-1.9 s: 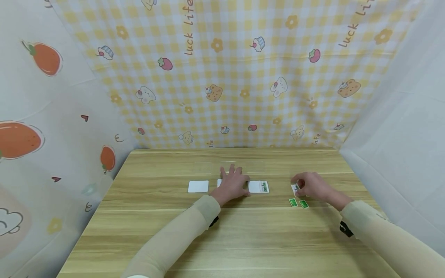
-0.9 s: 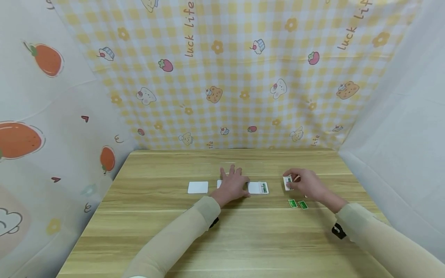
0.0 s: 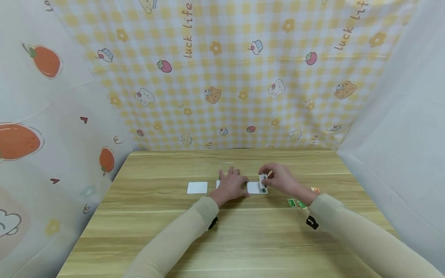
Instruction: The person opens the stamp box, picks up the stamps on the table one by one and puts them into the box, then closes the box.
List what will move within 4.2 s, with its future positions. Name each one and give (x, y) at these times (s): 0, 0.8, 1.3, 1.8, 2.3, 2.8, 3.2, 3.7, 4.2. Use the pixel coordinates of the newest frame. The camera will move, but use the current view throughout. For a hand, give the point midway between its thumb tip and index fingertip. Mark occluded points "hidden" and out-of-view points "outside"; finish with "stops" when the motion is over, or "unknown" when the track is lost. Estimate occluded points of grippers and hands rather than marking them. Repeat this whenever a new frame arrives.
white stamp with green picture: (264, 181) (252, 184) stops
left hand: (248, 189) (248, 189) (247, 190) (247, 189) (246, 190) (246, 191) (246, 189) (240, 188) (228, 187)
right hand: (259, 179) (248, 184) (248, 186) (246, 186) (246, 187) (249, 182) (255, 182) (271, 188) (283, 196)

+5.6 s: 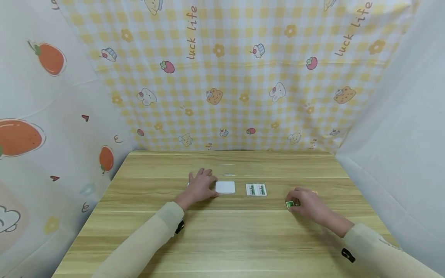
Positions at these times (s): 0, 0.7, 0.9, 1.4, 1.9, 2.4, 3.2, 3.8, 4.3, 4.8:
green stamp: (290, 205) (287, 204) (283, 201) (264, 188) (243, 183) (230, 186) stops
right hand: (287, 209) (284, 204) (279, 201) (260, 188) (239, 182) (226, 186) (226, 185) (227, 181) (234, 183) (259, 190)

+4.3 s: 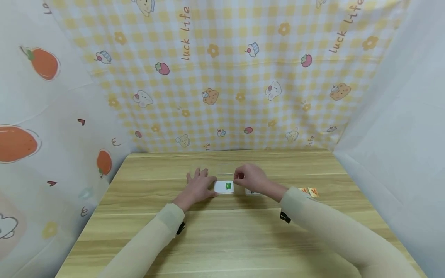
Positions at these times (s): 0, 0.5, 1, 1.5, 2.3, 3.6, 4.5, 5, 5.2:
green stamp: (298, 205) (298, 205) (298, 205) (299, 203) (298, 204) (292, 203) (261, 187) (237, 179) (228, 181)
right hand: (232, 183) (257, 189) (289, 198) (295, 208) (295, 208) (289, 202) (258, 186) (234, 178) (224, 179)

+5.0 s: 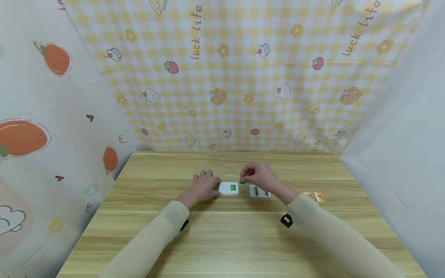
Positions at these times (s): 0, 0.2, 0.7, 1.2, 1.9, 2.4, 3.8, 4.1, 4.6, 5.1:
green stamp: (243, 181) (233, 183) (226, 186) stops
left hand: (219, 190) (219, 190) (219, 190) (220, 189) (220, 189) (220, 189) (207, 191) (202, 191) (196, 191) (192, 191)
right hand: (239, 179) (229, 180) (222, 183) (222, 184) (221, 182) (226, 181) (282, 187) (295, 188) (303, 195) (304, 196)

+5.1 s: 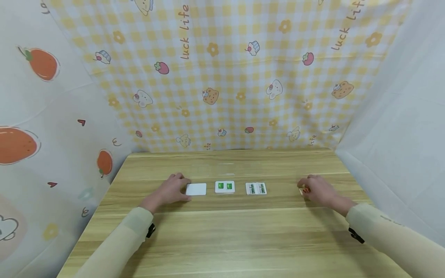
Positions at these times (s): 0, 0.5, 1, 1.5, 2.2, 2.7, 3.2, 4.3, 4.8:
yellow-orange stamp: (305, 191) (304, 190) (300, 193) (287, 187) (261, 175) (230, 177) (208, 178) (201, 188) (200, 188)
right hand: (299, 192) (299, 194) (297, 193) (285, 186) (258, 175) (226, 175) (204, 178) (198, 186) (197, 186)

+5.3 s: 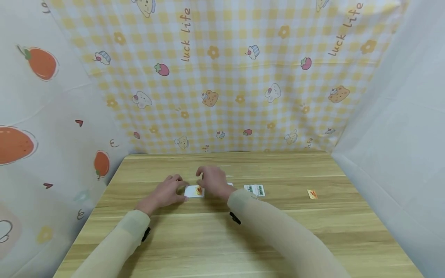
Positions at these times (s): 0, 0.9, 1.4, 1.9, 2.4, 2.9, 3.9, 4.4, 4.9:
yellow-orange stamp: (312, 195) (312, 195) (313, 194) (313, 194) (313, 194) (312, 192) (309, 192) (296, 185) (281, 176)
right hand: (195, 180) (224, 175) (262, 179) (293, 182) (311, 188) (309, 192) (305, 192) (294, 183) (279, 174)

